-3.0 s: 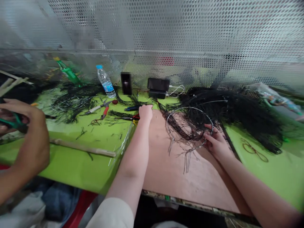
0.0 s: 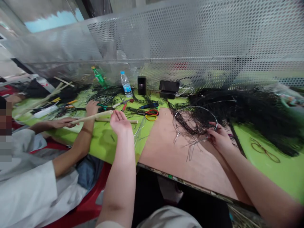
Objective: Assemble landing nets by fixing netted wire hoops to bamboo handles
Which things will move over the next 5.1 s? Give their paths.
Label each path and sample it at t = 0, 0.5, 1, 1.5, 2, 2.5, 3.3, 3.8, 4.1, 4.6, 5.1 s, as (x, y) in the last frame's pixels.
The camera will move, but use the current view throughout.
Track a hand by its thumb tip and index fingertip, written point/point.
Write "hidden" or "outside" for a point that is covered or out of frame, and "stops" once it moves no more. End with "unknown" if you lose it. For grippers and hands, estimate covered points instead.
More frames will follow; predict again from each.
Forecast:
wire hoop with black netting: (196, 124) (196, 125) (198, 125) (198, 125) (198, 125) (204, 132) (219, 106) (298, 83) outside (265, 124) (233, 121)
short pale bamboo handle: (91, 117) (84, 119) (173, 129) (243, 169) (246, 192) (247, 222) (237, 209) (222, 192) (213, 195) stops
left hand: (113, 114)/(114, 115) (84, 113)/(86, 117) (191, 169)/(186, 174) (206, 190)/(202, 189) (183, 143)/(187, 139) (196, 162)/(198, 150) (204, 170)/(203, 159) (227, 214)/(217, 192) (228, 203)/(223, 185) (230, 206)/(215, 176) (219, 193)/(207, 177)
right hand: (207, 130)/(210, 123) (207, 131)/(211, 124) (220, 133)/(225, 126) (238, 185)/(233, 184) (262, 222)/(245, 214) outside (248, 226)/(237, 204) (243, 215)/(224, 182) (226, 209)/(217, 200) (236, 210)/(216, 183) (238, 214)/(225, 187)

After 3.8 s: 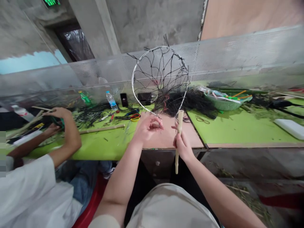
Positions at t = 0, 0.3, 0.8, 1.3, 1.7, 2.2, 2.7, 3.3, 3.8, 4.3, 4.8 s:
wire hoop with black netting: (161, 81) (175, 88) (171, 96) (163, 98) (162, 102) (161, 105) (163, 103) (173, 110) (181, 111) (188, 113) (187, 113)
short pale bamboo handle: (179, 141) (176, 147) (176, 147) (176, 146) (176, 148) (173, 149) (171, 146) (170, 150) (176, 159) stops
left hand: (162, 128)/(159, 123) (166, 129)/(164, 123) (170, 133)/(166, 127) (167, 131)/(163, 128) (170, 131)/(166, 128) (172, 132)/(170, 131) (172, 138)/(169, 132) (175, 147)/(172, 141) (181, 152)/(180, 147) (181, 154)/(180, 150) (180, 153)/(181, 152)
right hand: (176, 134)/(172, 129) (173, 138)/(171, 139) (175, 136)/(170, 133) (176, 137)/(173, 131) (173, 138)/(170, 133) (171, 147)/(171, 135) (176, 135)/(177, 137) (182, 128)/(184, 139) (200, 128)/(190, 138) (203, 132)/(190, 137) (202, 132)/(188, 138)

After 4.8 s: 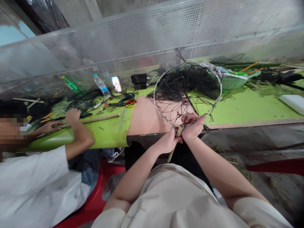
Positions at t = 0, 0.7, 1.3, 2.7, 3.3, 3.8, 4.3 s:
wire hoop with black netting: (188, 94) (182, 93) (189, 85) (188, 85) (184, 86) (183, 89) (174, 88)
left hand: (179, 138)/(180, 136) (176, 137)/(178, 135) (178, 134)/(177, 134) (174, 126)/(174, 127) (173, 125)/(175, 124) (173, 126)/(176, 126) unknown
right hand: (205, 115)/(188, 122) (173, 126)/(168, 120) (171, 122)/(168, 115) (169, 120)/(164, 118) (171, 122)/(162, 118) (178, 111)/(164, 116) (173, 111)/(165, 115)

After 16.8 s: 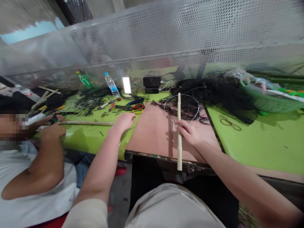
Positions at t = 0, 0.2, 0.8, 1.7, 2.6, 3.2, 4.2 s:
short pale bamboo handle: (180, 132) (178, 135) (178, 134) (179, 134) (171, 137) stops
clear plastic zip tie: hidden hidden hidden (138, 119) (160, 139) (157, 131) hidden
left hand: (135, 121)/(138, 120) (126, 122)/(128, 121) (128, 124)/(131, 120) (138, 124)/(138, 116) (158, 127)/(156, 125) (159, 124)/(157, 124) (162, 131)/(164, 131)
right hand: (179, 127)/(175, 125) (177, 129)/(173, 127) (177, 129)/(174, 127) (178, 129)/(174, 127) (164, 134)/(163, 130) (161, 127)/(161, 131) (169, 131)/(169, 134)

